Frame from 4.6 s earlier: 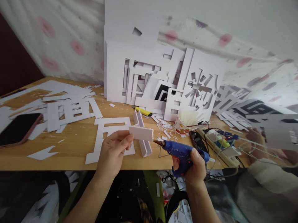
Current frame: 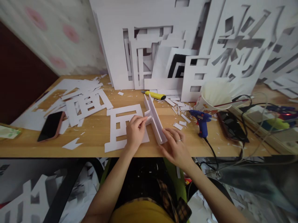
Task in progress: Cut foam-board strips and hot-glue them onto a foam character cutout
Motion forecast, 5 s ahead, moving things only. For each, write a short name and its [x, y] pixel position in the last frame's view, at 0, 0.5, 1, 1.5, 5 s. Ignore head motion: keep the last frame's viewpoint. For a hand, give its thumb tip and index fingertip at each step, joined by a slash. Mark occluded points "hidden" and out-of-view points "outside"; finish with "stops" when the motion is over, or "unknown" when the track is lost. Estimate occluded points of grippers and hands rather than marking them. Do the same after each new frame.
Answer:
right hand: [161, 145]/[162, 129] [161, 145]/[162, 128] [161, 145]/[161, 128] [161, 145]/[161, 128] [169, 145]/[174, 133]

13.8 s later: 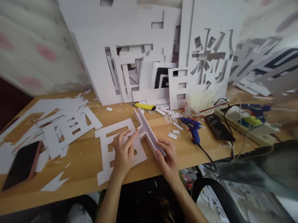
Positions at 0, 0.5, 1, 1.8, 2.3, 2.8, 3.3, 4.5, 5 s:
white foam character cutout with raised walls: [124, 146] [124, 146] [124, 146] [124, 146] [124, 144] [127, 139] [132, 157] stops
thin white foam strip: hidden hidden hidden [153, 146] [136, 161] [145, 152] [155, 147] [151, 144] [151, 146]
left hand: [130, 142]/[138, 132] [120, 168]/[119, 154] unknown
right hand: [159, 151]/[156, 144] [171, 126]/[168, 125] [171, 122]/[169, 126] [162, 151]/[157, 154] [140, 166]/[136, 165] [148, 162]/[146, 160] [157, 151]/[155, 150] [152, 148]/[150, 148] [155, 148]/[152, 149]

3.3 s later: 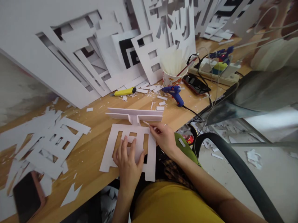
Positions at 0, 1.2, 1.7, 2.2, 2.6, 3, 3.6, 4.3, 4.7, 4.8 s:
thin white foam strip: [147, 124] [143, 124] [144, 124] [145, 125] [145, 125] [145, 126] [145, 123] [187, 100] [185, 117] [198, 115]
left hand: [142, 150]/[136, 140] [141, 149]/[135, 138] [141, 149]/[135, 139] [141, 149]/[135, 139] [141, 149]/[135, 139] [141, 149]/[136, 139] [141, 149]/[136, 139] [140, 150]/[136, 141] [163, 137]/[159, 122] [178, 151]/[185, 148]
right hand: [151, 126]/[148, 126] [146, 126]/[144, 127] [148, 125]/[146, 127] [149, 125]/[146, 126] [150, 125]/[147, 126] [150, 124]/[147, 126] [152, 121]/[151, 124] [191, 105]/[190, 105] [196, 120]/[196, 118] [205, 119]/[204, 117]

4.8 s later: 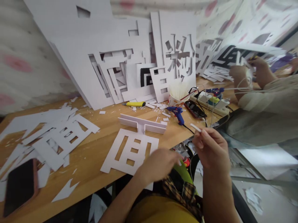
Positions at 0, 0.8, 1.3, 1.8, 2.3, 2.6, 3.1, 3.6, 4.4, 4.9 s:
thin white foam strip: [196, 128] [165, 149] [157, 183] [152, 193] [151, 168] [160, 183] [134, 186] [144, 186] [176, 137] [173, 142]
left hand: [178, 159]/[184, 158] [161, 153]/[170, 155] [157, 142]/[161, 146] [153, 141]/[158, 147] [143, 147]/[147, 138] [133, 147]/[129, 140] [134, 149]/[131, 146] [142, 153]/[140, 148] [125, 151]/[126, 144] [164, 162]/[161, 149]
right hand: [201, 131]/[200, 131] [170, 148]/[166, 147] [162, 170]/[159, 169] [162, 177]/[159, 177] [158, 170]/[157, 167] [169, 184]/[171, 180] [146, 185]/[148, 186] [153, 183]/[154, 176] [181, 144]/[181, 139] [175, 153]/[173, 149]

